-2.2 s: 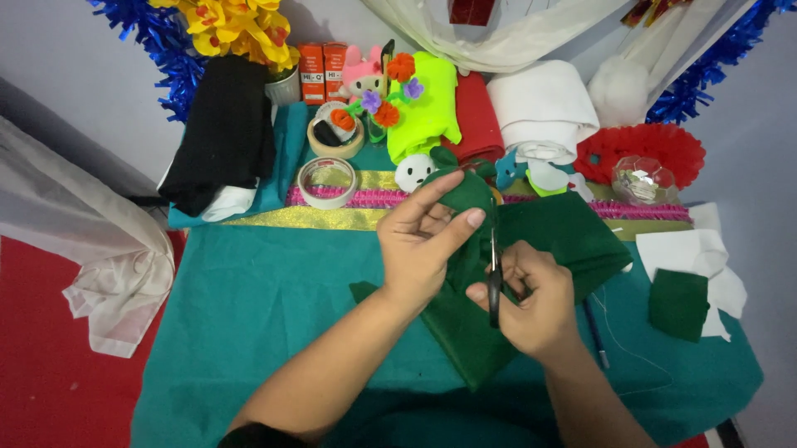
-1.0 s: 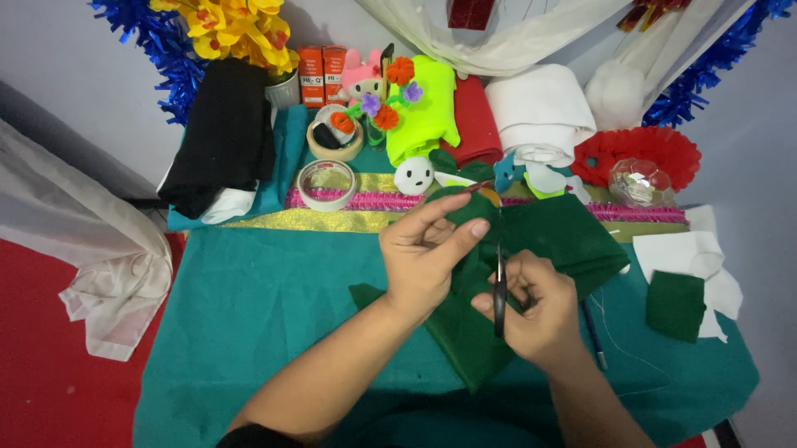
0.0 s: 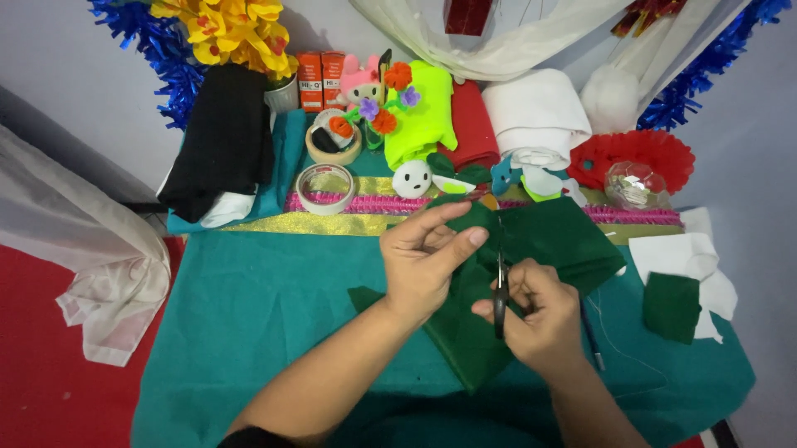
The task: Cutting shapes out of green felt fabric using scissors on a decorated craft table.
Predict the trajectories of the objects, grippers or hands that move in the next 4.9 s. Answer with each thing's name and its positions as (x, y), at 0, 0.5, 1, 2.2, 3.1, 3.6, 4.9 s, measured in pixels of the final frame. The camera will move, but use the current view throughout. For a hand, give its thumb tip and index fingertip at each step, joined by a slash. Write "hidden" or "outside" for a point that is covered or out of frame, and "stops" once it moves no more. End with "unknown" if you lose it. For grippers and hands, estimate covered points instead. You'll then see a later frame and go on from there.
black-handled scissors: (501, 289) (501, 287) (511, 297) (508, 284) (514, 278) (517, 287) (545, 275)
right hand: (472, 305)/(506, 300) (473, 306)/(503, 301) (484, 313)/(498, 300) (482, 305)/(522, 298) (489, 307)/(535, 303) (491, 313)/(530, 308) (527, 302)/(544, 284)

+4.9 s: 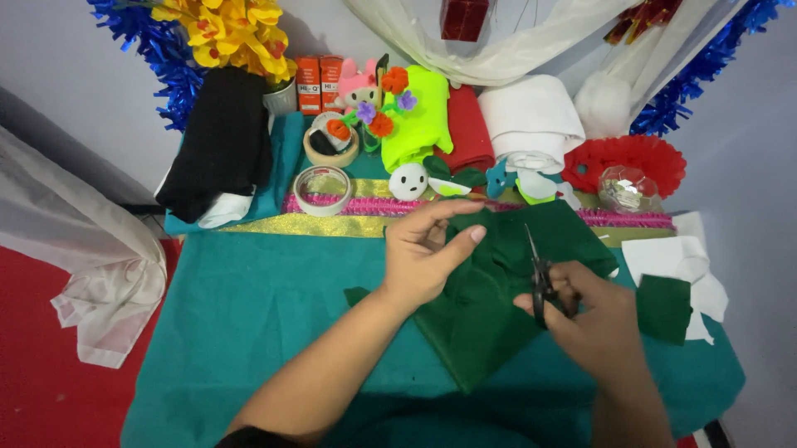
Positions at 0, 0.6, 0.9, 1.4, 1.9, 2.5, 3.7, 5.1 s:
black-handled scissors: (539, 276) (570, 247) (574, 245) (535, 281) (514, 298) (513, 291) (513, 290) (519, 292)
small rounded green felt cutout: (468, 228) (497, 240) (500, 234) (486, 226) (478, 232) (473, 234) (470, 231) (475, 237)
left hand: (480, 231)/(477, 205) (511, 260)/(472, 172) (506, 252)/(505, 250) (490, 238)/(497, 234) (490, 248)/(494, 236) (486, 247)/(444, 260) (484, 242)/(486, 248) (492, 249)/(495, 251)
right hand: (521, 303)/(539, 286) (517, 261)/(543, 247) (523, 247)/(545, 241) (508, 292)/(524, 284) (488, 322)/(517, 312) (488, 315)/(522, 313) (488, 314)/(524, 312) (493, 318)/(535, 316)

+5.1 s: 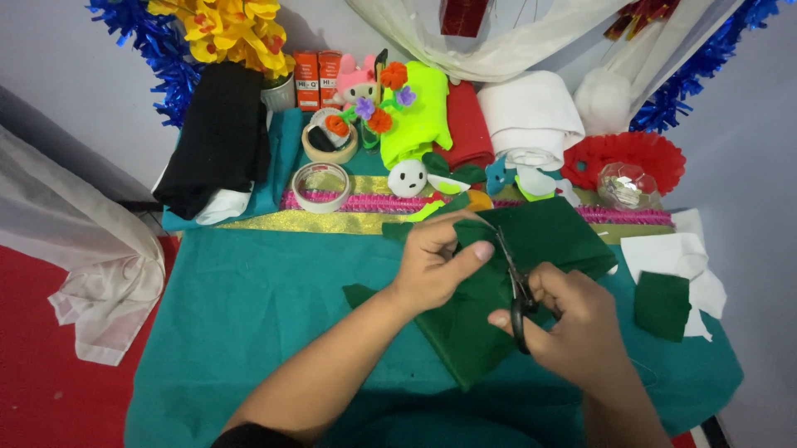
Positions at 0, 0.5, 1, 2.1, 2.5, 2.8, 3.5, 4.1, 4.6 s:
small rounded green felt cutout: (474, 234) (474, 235) (474, 236) (481, 242) (481, 236) (481, 241) (479, 243) (477, 252) (478, 253)
left hand: (491, 246)/(494, 248) (490, 245)/(494, 244) (489, 243)/(491, 239) (501, 251)/(501, 246) (492, 244)/(494, 244) (496, 249)/(501, 245) (492, 248)/(498, 239) (499, 256)/(501, 246) (503, 261)/(506, 253)
right hand: (492, 316)/(534, 314) (491, 317)/(534, 307) (490, 316)/(534, 307) (499, 316)/(541, 310) (499, 313)/(541, 312) (498, 319)/(541, 312) (498, 320)/(544, 313) (504, 322)/(550, 309) (502, 324)/(545, 313)

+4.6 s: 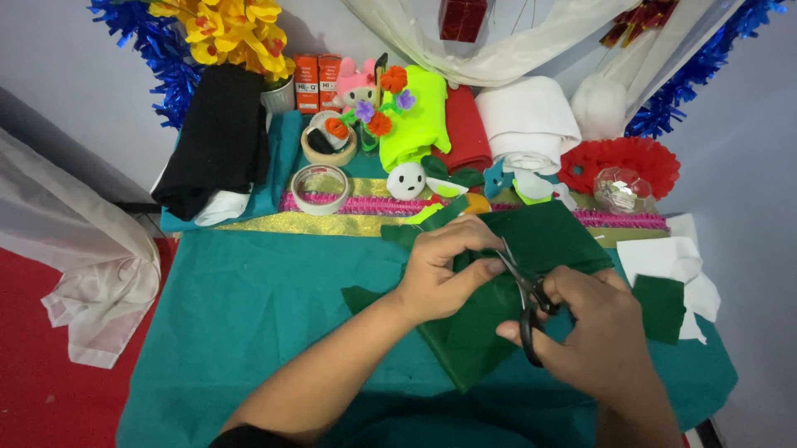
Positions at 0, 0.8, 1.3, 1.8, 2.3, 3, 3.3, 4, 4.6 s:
left hand: (503, 263)/(506, 256) (503, 267)/(504, 264) (503, 274)/(498, 274) (499, 265)/(500, 270) (500, 265)/(498, 262) (500, 269)/(491, 275) stops

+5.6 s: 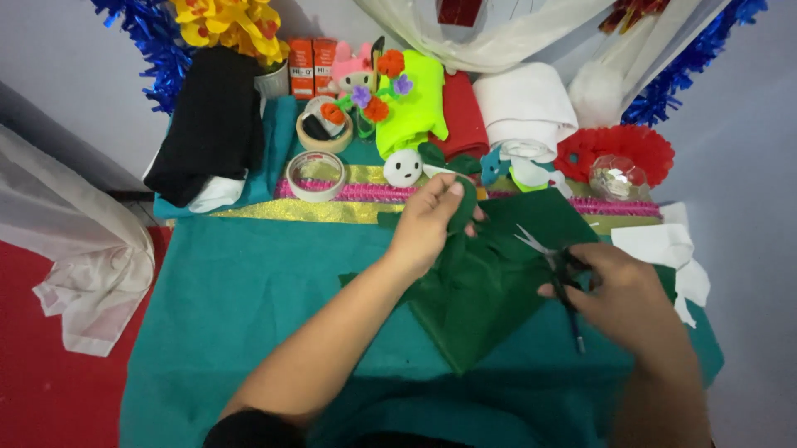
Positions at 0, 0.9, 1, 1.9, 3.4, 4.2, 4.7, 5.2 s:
black-handled scissors: (555, 260) (538, 256) stops
small rounded green felt cutout: (462, 203) (459, 200) (461, 202) (466, 204) (477, 205) (456, 195) (449, 198) (444, 186)
left hand: (460, 185)/(470, 190) (449, 193)/(464, 166) (449, 193)/(465, 166) (460, 203)/(472, 164) (478, 201)/(469, 176) (458, 199)/(450, 175) (464, 203)/(450, 167) (460, 185)/(456, 175)
right hand: (542, 296)/(562, 256) (487, 288)/(492, 285) (473, 288)/(484, 275) (651, 290)/(652, 279) (497, 200)/(508, 191) (477, 197)/(489, 192) (473, 199)/(481, 199) (505, 232)/(522, 222)

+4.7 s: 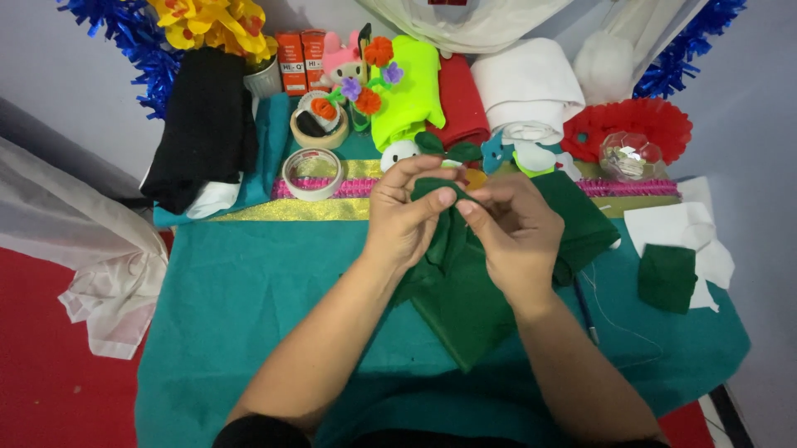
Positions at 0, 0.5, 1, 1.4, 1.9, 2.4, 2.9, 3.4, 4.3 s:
black-handled scissors: (532, 251) (532, 251) (536, 264) (636, 209) (627, 221) stops
small rounded green felt cutout: (438, 193) (435, 180) (443, 189) (451, 196) (450, 204) (464, 204) (460, 203) (461, 202) (447, 196)
left hand: (455, 197)/(439, 160) (451, 178)/(447, 167) (459, 187)/(450, 183) (454, 184)/(449, 182) (458, 199)/(468, 199) (459, 197)/(460, 192) (456, 194)/(463, 189) (458, 193)/(464, 189) (471, 193)/(470, 185)
right hand: (463, 193)/(471, 193) (502, 224)/(520, 212) (521, 288)/(544, 264) (620, 226)/(637, 202) (619, 264)/(622, 259) (589, 275)/(593, 271) (596, 281)/(603, 278) (667, 264)/(663, 277) (591, 276)/(599, 274)

